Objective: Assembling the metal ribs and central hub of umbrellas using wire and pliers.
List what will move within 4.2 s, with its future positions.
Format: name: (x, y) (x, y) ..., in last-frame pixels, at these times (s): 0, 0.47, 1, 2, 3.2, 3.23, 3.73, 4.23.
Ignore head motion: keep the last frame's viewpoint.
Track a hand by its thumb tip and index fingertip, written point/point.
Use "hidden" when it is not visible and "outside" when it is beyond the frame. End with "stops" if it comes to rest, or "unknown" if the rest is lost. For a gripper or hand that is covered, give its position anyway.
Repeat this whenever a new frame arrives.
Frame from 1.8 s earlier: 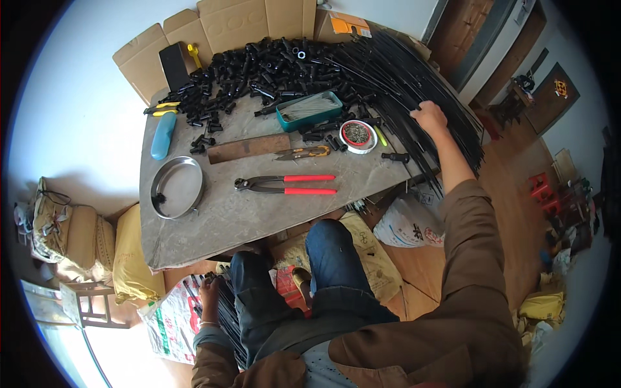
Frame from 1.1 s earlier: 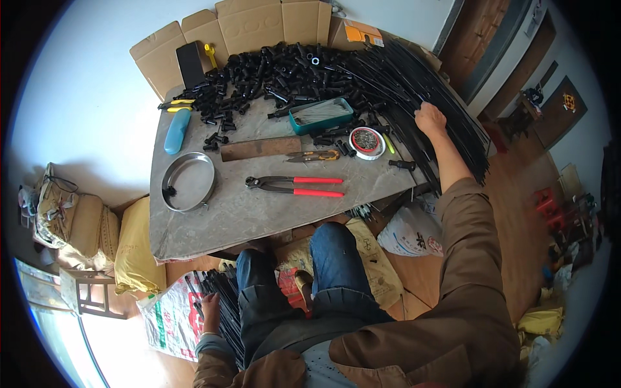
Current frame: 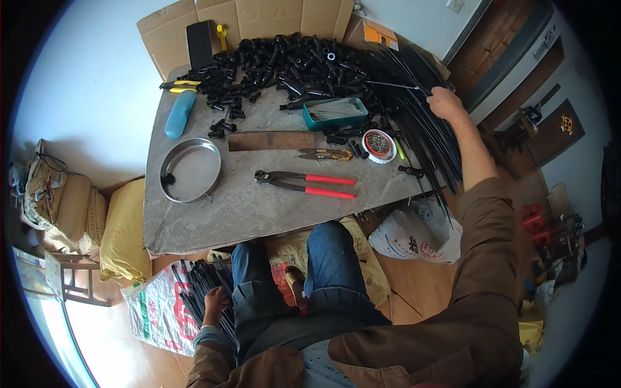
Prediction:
bundle of black umbrella ribs: (425, 93) (434, 34) (325, 46) (313, 128) (272, 157) (273, 159) (229, 211) (276, 195)
red-handled pliers: (306, 183) (306, 183) (306, 183) (306, 183) (323, 180) (328, 178) (351, 176) (351, 176)
left hand: (221, 288)/(224, 289) (219, 299)/(222, 299) (217, 300)/(220, 300) (324, 148)/(365, 148) (289, 142)/(310, 122) (289, 147)/(310, 125) (268, 243)/(305, 227) (293, 212)/(306, 204)
right hand: (427, 99)/(433, 99) (438, 35)/(452, 51) outside/(328, 17) (329, 158)/(339, 132) (327, 187)/(328, 169) (333, 186)/(334, 167) (253, 164)/(248, 151) (280, 116)/(251, 107)

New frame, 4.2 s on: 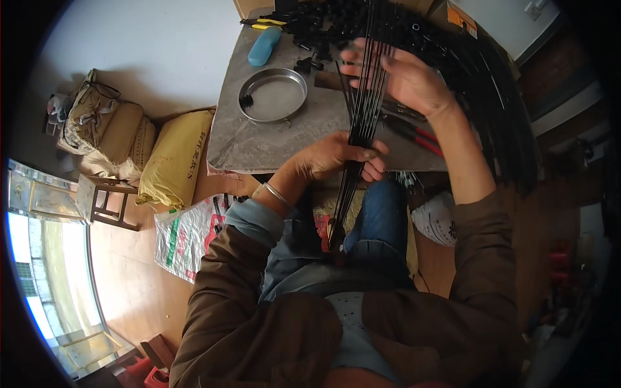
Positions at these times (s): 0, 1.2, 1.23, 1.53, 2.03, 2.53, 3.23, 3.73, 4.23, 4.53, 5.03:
bundle of black umbrella ribs: (363, 131) (361, 130) (362, 129) (345, 127) (342, 122) (368, 124) (378, 123) (371, 120) (372, 120) (377, 127) (379, 133)
thin metal wire: hidden hidden hidden hidden hidden hidden (420, 56) (409, 91) (407, 90) (411, 93) (415, 100)
left hand: (371, 153)/(384, 149) (375, 104)/(383, 99) (375, 104)/(382, 99) (370, 85)/(380, 79) (371, 81)/(382, 81) (370, 94)/(381, 90) (390, 117)/(402, 105) (386, 111)/(397, 98) (387, 110)/(398, 98) (395, 116)/(405, 103) (400, 126)/(413, 113)
right hand: (386, 59)/(356, 47) (376, 123)/(371, 109) (381, 113)/(379, 104) (350, 101)/(365, 79) (347, 96)/(364, 74) (362, 67)/(368, 49) (425, 57)/(425, 60) (422, 100)/(424, 94) (424, 99)/(424, 90) (428, 96)/(430, 89) (418, 105)/(425, 95)

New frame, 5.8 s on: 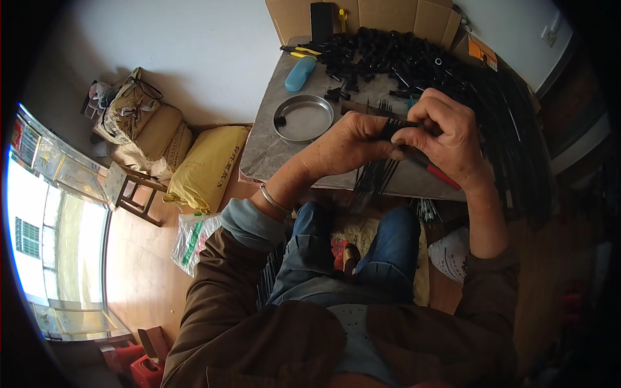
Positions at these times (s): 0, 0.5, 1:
right hand: (395, 139)/(418, 124) (390, 135)/(415, 124) (395, 134)/(405, 120)

